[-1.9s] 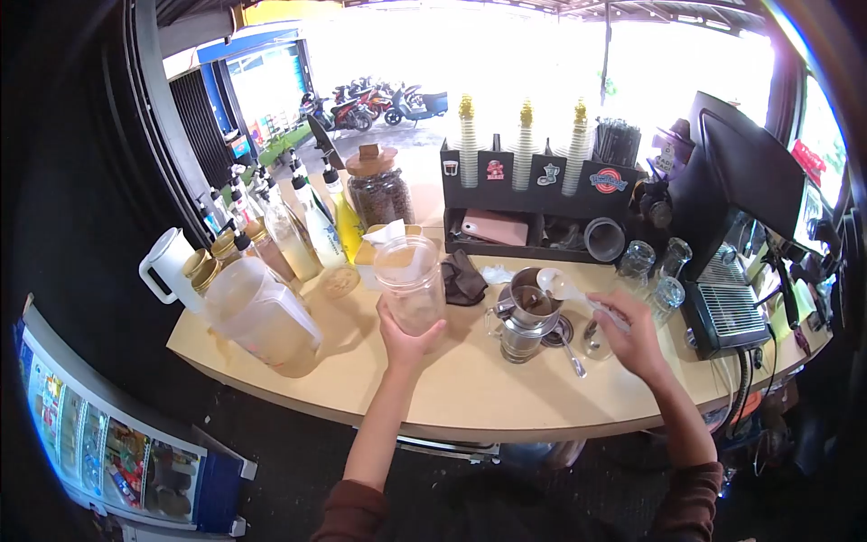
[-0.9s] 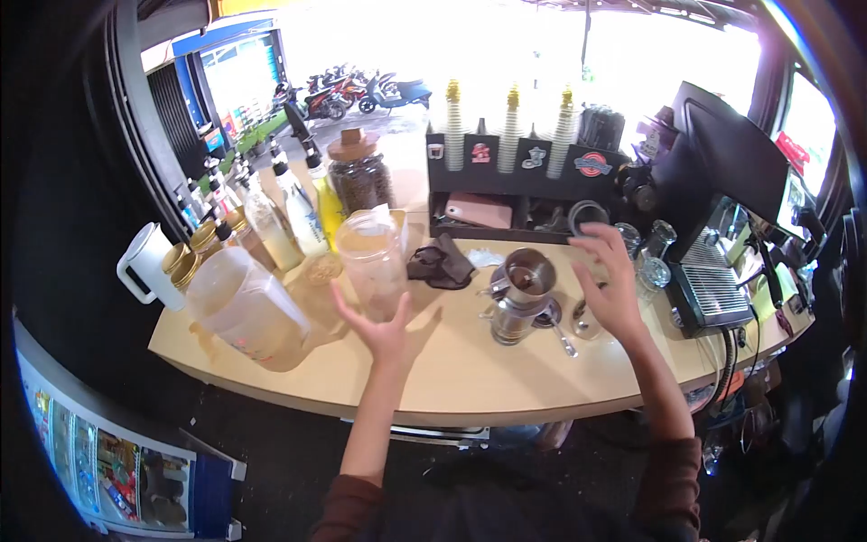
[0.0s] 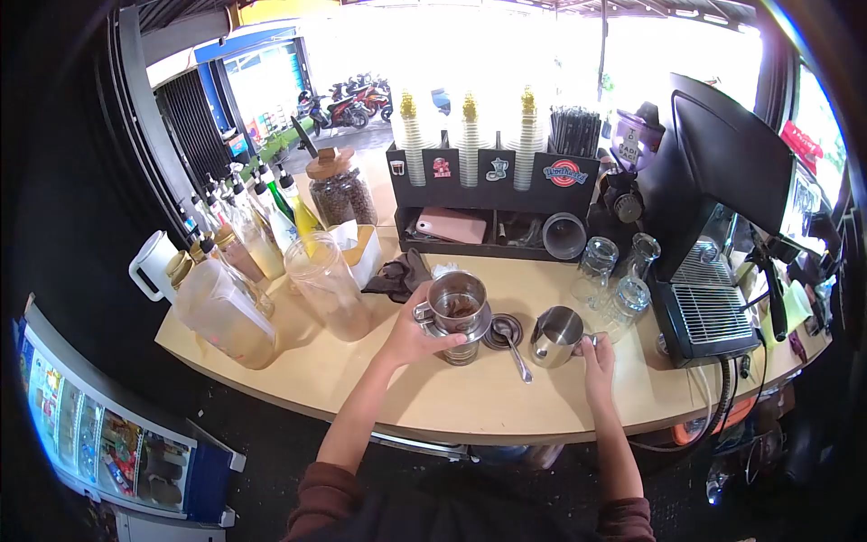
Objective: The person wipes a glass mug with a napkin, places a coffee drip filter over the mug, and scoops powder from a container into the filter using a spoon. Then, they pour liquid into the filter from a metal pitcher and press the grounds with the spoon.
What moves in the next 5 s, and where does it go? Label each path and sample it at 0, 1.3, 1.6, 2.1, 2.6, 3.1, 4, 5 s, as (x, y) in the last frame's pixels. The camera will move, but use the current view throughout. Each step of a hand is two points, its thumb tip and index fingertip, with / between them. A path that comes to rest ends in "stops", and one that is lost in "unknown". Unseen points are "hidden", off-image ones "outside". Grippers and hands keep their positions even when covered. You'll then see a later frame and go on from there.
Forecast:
small steel pitcher: (555, 336) (459, 257) (445, 253) (441, 251) (441, 245) (444, 234) (436, 226) (531, 294)
right hand: (585, 337)/(585, 346) (499, 246)/(523, 243) (487, 244)/(508, 241) (486, 243)/(506, 237) (490, 238)/(508, 232) (491, 227)/(509, 220) (485, 221)/(505, 215) (578, 280)/(587, 288)

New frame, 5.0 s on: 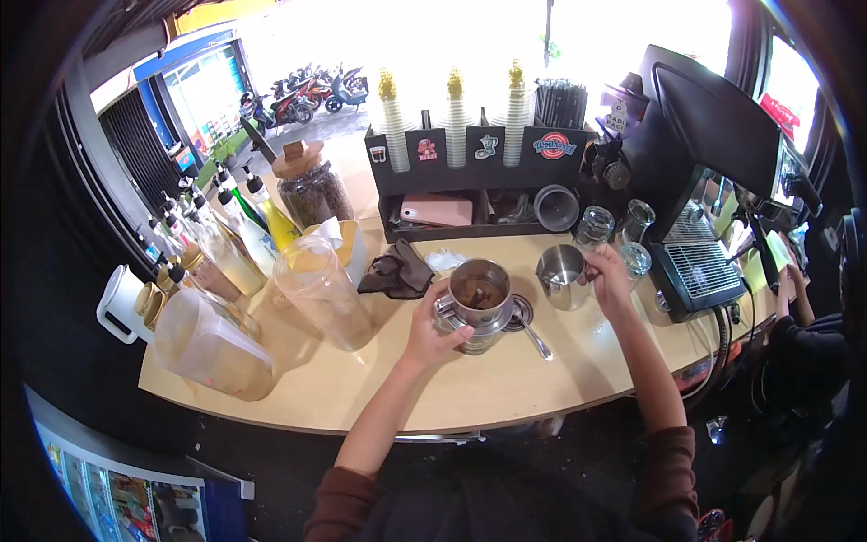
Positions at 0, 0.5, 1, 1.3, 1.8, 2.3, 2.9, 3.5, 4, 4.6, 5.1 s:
metal spoon: (534, 336) (534, 336) (555, 304) (521, 275) (503, 277) (504, 270) (502, 275) (501, 276) (501, 276) (510, 274) (507, 285)
right hand: (586, 252)/(595, 259) (585, 279)/(588, 281) (557, 323)/(559, 321) (562, 282)/(562, 278) (514, 285)/(508, 275) (508, 281)/(505, 271) (510, 286)/(507, 274) (508, 283)/(505, 272) (507, 282)/(504, 273) (513, 282)/(510, 272) (516, 288)/(512, 279)

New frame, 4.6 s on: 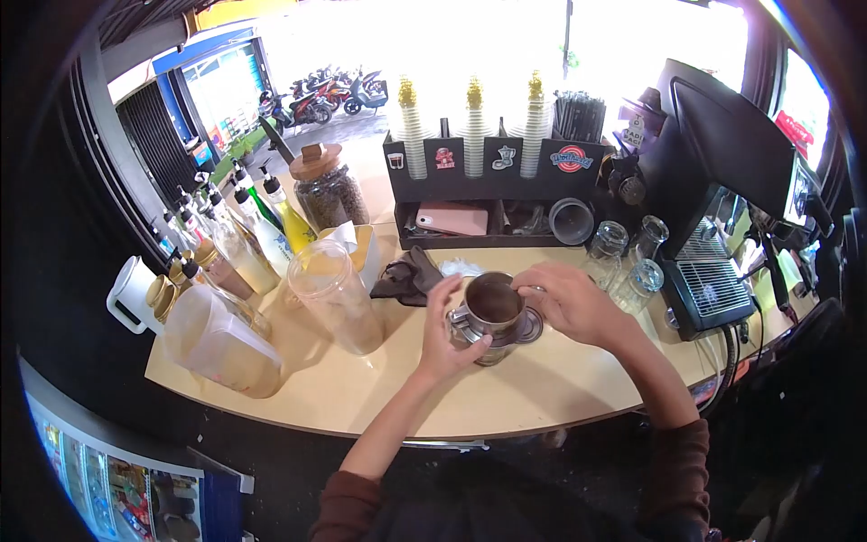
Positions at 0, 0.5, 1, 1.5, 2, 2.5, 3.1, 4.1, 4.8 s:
metal spoon: (523, 289) (516, 298) (513, 295) (517, 296) (515, 296) (513, 311) (504, 315) (528, 308) (524, 296)
left hand: (491, 339)/(468, 289) (509, 344)/(471, 315) (515, 328)/(454, 281) (511, 346)/(472, 277) (489, 353)/(486, 288) (487, 354)/(487, 287) (501, 350)/(483, 284) (499, 340)/(489, 269) (505, 330)/(479, 264)
right hand: (526, 296)/(523, 286) (528, 302)/(525, 293) (523, 296)/(519, 287) (522, 298)/(516, 288) (520, 296)/(516, 289) (520, 318)/(518, 308) (523, 326)/(514, 311) (540, 328)/(539, 318) (545, 305)/(536, 298)

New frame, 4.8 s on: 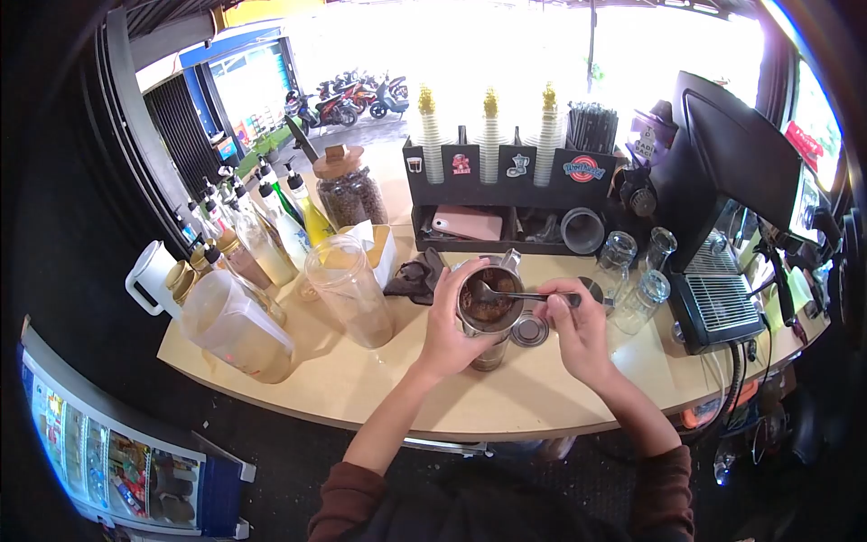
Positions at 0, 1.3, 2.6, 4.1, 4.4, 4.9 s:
small steel pitcher: (589, 290) (589, 290) (579, 306) (518, 252) stops
metal spoon: (524, 295) (523, 308) (479, 280) (440, 293) stops
left hand: (506, 328)/(484, 264) (497, 334)/(488, 268) (493, 293)/(486, 292) (421, 293)/(421, 284) stops
right hand: (544, 305)/(536, 297) (541, 296)/(533, 298) (614, 302)/(612, 290) (532, 235)/(549, 230) (524, 239)/(541, 231) (525, 239)/(543, 233)

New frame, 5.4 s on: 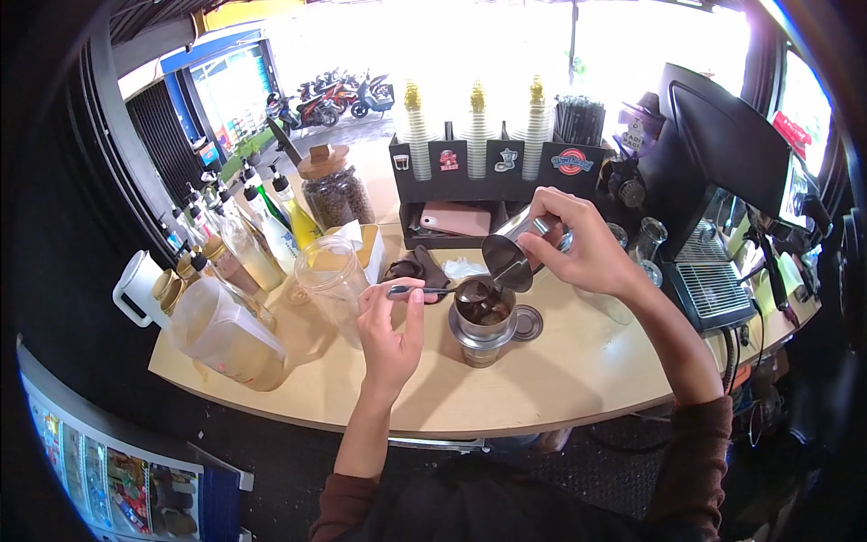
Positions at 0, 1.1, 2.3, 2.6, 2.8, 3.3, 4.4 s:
small steel pitcher: (516, 253) (489, 252) (504, 256) (505, 263) (517, 262) (564, 281) (571, 296)
metal spoon: (438, 290) (386, 295) (448, 299) (432, 289) (416, 285) (433, 296) (516, 313)
left hand: (417, 291)/(418, 284) (360, 303)/(361, 294) (429, 302)/(428, 296) (413, 295)/(413, 286) (395, 293)/(396, 283) (407, 301)/(407, 293) (505, 334)/(468, 276)
right hand: (523, 239)/(542, 230) (499, 238)/(515, 228) (511, 246)/(528, 234) (517, 255)/(531, 240) (529, 254)/(543, 241) (584, 259)/(593, 266) (521, 328)/(519, 308)

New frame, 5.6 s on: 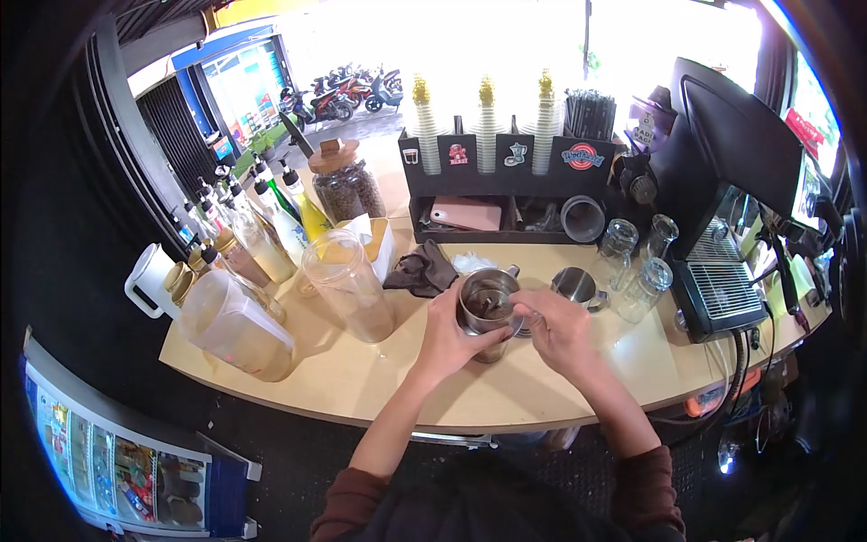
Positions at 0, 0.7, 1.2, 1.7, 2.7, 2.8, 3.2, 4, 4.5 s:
metal coffee drip filter: (489, 299) (484, 292) (486, 292) (489, 288) (493, 285) (492, 285) (479, 276) (485, 278) (488, 292)
metal spoon: (504, 306) (501, 324) (514, 326) (525, 317) (534, 296) (542, 302) (600, 281) (552, 342) (549, 348)
left hand: (510, 331)/(485, 281) (511, 325)/(463, 265) (507, 325)/(470, 264) (500, 322)/(481, 258) (500, 321)/(493, 253) (499, 320)/(490, 251) (491, 307)/(472, 241) (500, 310)/(476, 247) (503, 323)/(476, 260)
right hand: (513, 317)/(513, 300) (502, 337)/(502, 323) (515, 334)/(513, 327) (535, 309)/(519, 305) (535, 295)/(525, 295) (541, 298)/(531, 298) (618, 280)/(606, 280) (561, 365)/(554, 351) (595, 297)/(593, 302)

